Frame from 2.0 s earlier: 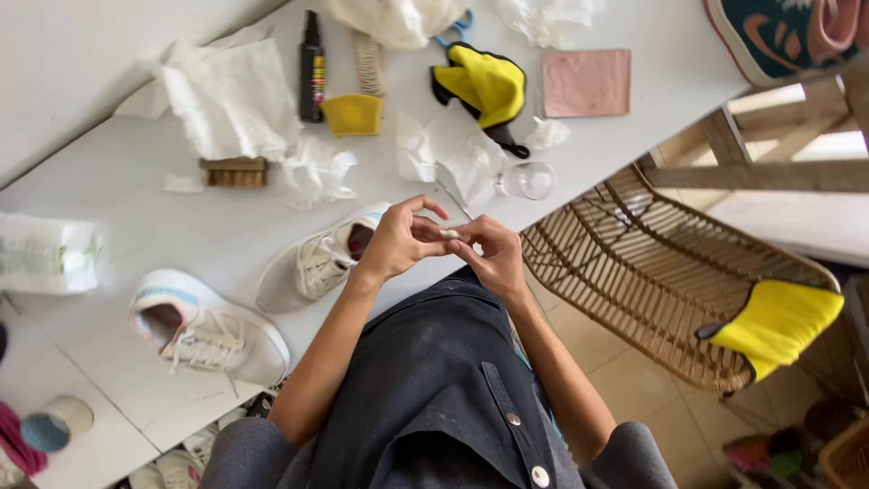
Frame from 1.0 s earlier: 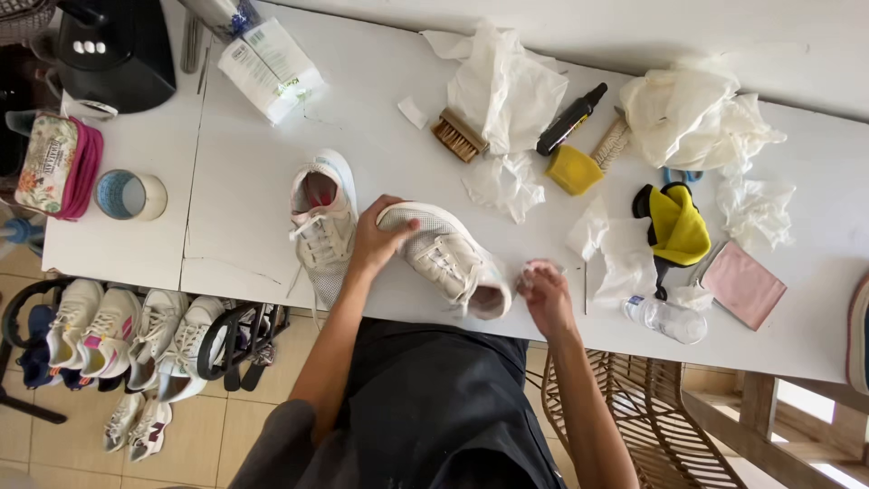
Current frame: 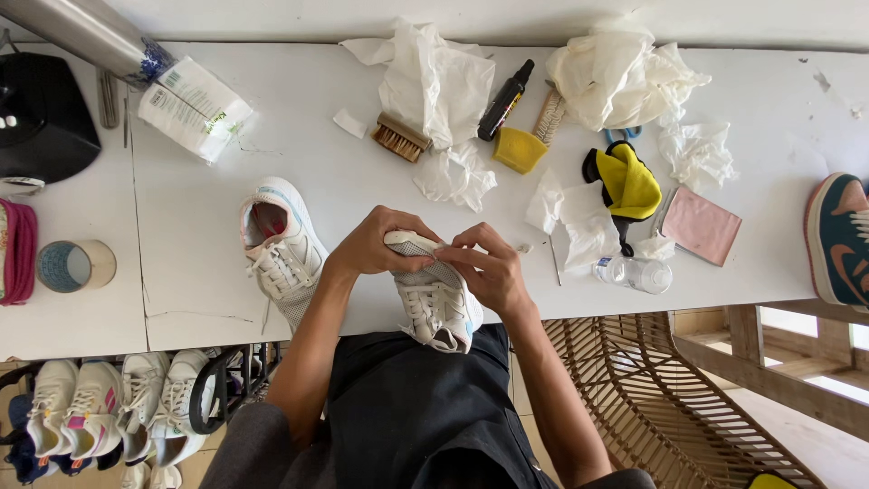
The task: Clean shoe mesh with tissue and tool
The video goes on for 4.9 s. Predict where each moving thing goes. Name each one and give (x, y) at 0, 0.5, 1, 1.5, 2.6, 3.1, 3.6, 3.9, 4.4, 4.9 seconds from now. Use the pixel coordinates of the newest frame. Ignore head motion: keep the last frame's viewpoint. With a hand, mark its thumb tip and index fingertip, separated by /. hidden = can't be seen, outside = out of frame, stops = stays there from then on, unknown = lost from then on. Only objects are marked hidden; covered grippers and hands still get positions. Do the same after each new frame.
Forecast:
white sneaker with blue heel: (437, 293) (442, 296) (438, 287) (434, 286) (412, 277) (411, 278) (410, 280) (410, 280) (415, 271) (415, 253)
left hand: (432, 267)/(438, 249) (445, 272)/(446, 253) (428, 260)/(432, 243) (424, 255)/(423, 243) (387, 242)/(392, 226) (385, 238)/(387, 223) (387, 237)/(391, 224) (386, 234)/(389, 223) (409, 228)/(393, 233) (456, 299)/(419, 305)
right hand: (446, 252)/(439, 258) (439, 241)/(431, 247) (435, 231)/(424, 238) (410, 223)/(403, 223) (429, 262)/(428, 260) (441, 285)/(439, 283) (459, 301)/(456, 297) (457, 299)/(454, 295) (454, 297)/(451, 294) (446, 264)/(443, 265)

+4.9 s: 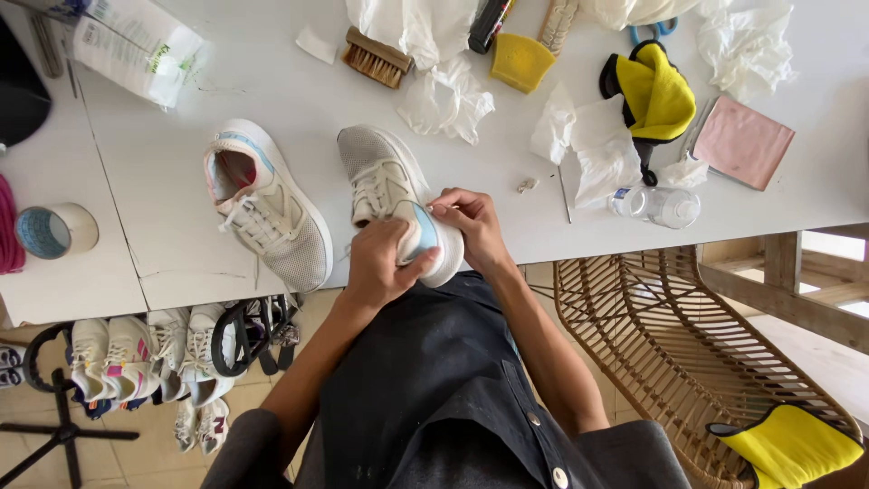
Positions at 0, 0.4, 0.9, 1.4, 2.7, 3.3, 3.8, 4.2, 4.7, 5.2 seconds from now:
white sneaker with blue heel: (396, 197) (389, 194) (371, 181) (381, 185) (363, 177) (376, 180) (377, 178) (375, 177) (376, 185) (387, 192)
left hand: (441, 247)/(402, 255) (428, 234)/(398, 255) (419, 228)/(390, 250) (417, 216)/(394, 239) (411, 192)/(400, 211) (430, 215)/(412, 233) (404, 188)/(401, 214) (395, 178)/(396, 200) (415, 189)/(408, 208) (418, 189)/(412, 207)
right hand: (433, 208)/(430, 209) (439, 227)/(436, 228) (434, 221)/(430, 221) (438, 226)/(431, 222) (425, 243)/(420, 247) (434, 190)/(433, 195) (436, 227)/(434, 217) (428, 241)/(421, 244) (438, 200)/(439, 191) (446, 254)/(441, 253)

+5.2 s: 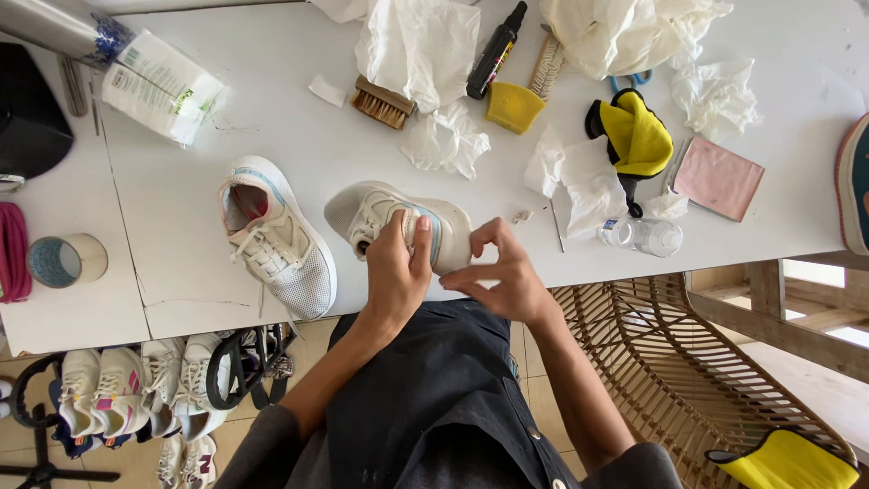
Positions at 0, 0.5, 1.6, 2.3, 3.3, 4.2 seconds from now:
white sneaker with blue heel: (394, 221) (408, 229) (445, 255) (431, 237) (391, 229) (393, 229)
left hand: (423, 219)/(417, 235) (426, 220)/(424, 235) (443, 213)/(448, 214) (428, 191)/(413, 193) (380, 183)/(373, 210) (380, 186)/(377, 217)
right hand: (450, 280)/(444, 279) (448, 243)/(448, 238) (464, 227)/(468, 223) (439, 183)/(433, 179) (404, 208)/(400, 214) (402, 200)/(394, 204)

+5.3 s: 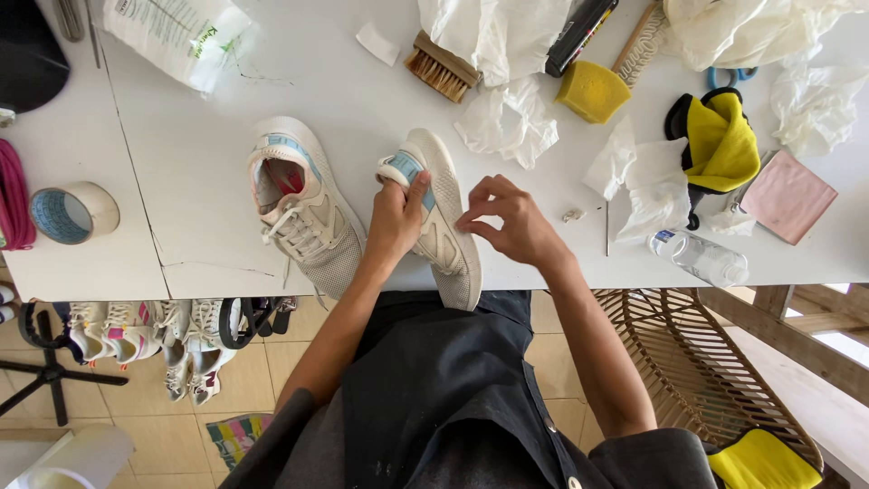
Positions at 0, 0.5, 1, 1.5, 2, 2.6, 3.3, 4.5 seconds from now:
white sneaker with blue heel: (437, 221) (438, 221) (439, 219) (443, 219) (442, 219) (427, 219) (434, 209) (458, 220)
left hand: (424, 173)/(416, 206) (429, 174)/(415, 207) (446, 189)/(418, 202) (453, 189)/(427, 196) (460, 187)/(429, 196) (434, 181)/(412, 174) (447, 163)/(413, 155) (586, 269)/(584, 252)
right hand: (459, 224)/(462, 223) (455, 215)/(456, 217) (467, 250)/(468, 249) (482, 265)/(484, 263) (482, 259)/(484, 256) (490, 312)/(491, 314) (552, 293)/(551, 292) (587, 262)/(580, 258)

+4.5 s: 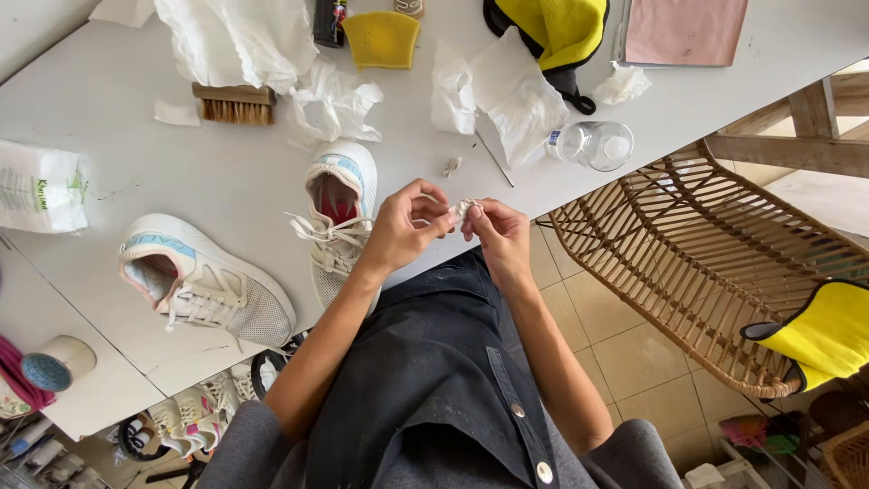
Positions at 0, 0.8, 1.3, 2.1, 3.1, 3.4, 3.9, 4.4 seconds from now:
white sneaker with blue heel: (339, 221) (339, 221) (339, 221) (339, 221) (339, 221) (348, 230) (354, 264) (361, 264)
small tissue wad: (463, 209) (447, 217) (414, 234) (383, 262) (386, 267) (397, 257) (362, 285) (366, 315)
thin metal pick tool: (496, 159) (490, 175) (434, 210) (391, 268) hidden hidden hidden hidden
left hand: (455, 220)/(449, 203) (447, 239)/(441, 216) (409, 244)/(409, 228) (379, 270)/(378, 255) (395, 279)/(384, 256) (383, 246)/(337, 212) (354, 265)/(332, 236) (363, 277)/(339, 217)
right hand: (471, 209)/(463, 208) (498, 192)/(497, 169) (420, 233)/(420, 225) (394, 268)/(387, 271) (380, 266)/(371, 275) (395, 255)/(393, 256) (368, 277)/(364, 281) (368, 304)/(382, 313)

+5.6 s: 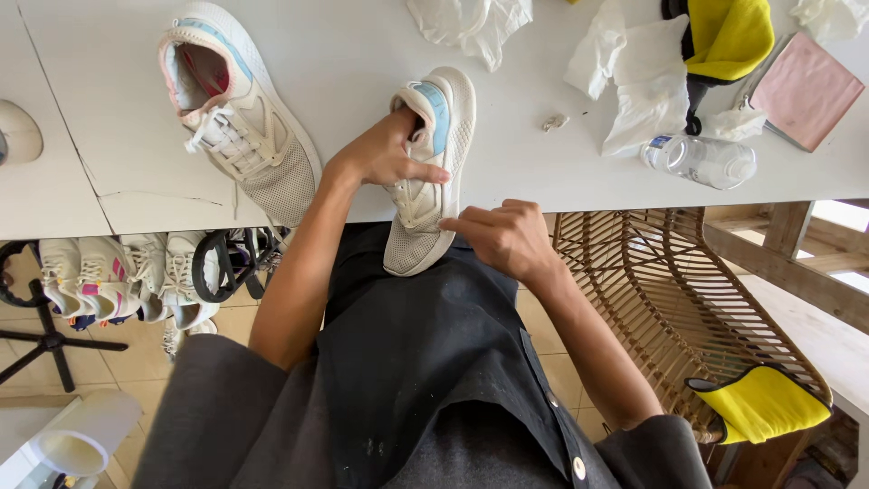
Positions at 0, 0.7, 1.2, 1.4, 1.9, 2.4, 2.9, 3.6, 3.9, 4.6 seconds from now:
white sneaker with blue heel: (428, 174) (435, 146) (446, 146) (447, 143) stops
small tissue wad: (441, 224) (477, 220) (496, 197) (489, 194) (484, 194) (481, 191) (489, 191) (491, 178) stops
left hand: (450, 183)/(434, 105) (455, 239)/(491, 166) (469, 244)/(467, 192) (472, 244)/(470, 191) stops
right hand: (463, 216)/(444, 227) (477, 222)/(477, 216) (513, 188)/(505, 202) (514, 186)/(495, 203) (511, 187)/(489, 200) (506, 188)/(484, 200) (517, 193)/(493, 202) (511, 171)/(502, 187) (507, 175)/(501, 191) (506, 179)/(494, 191)

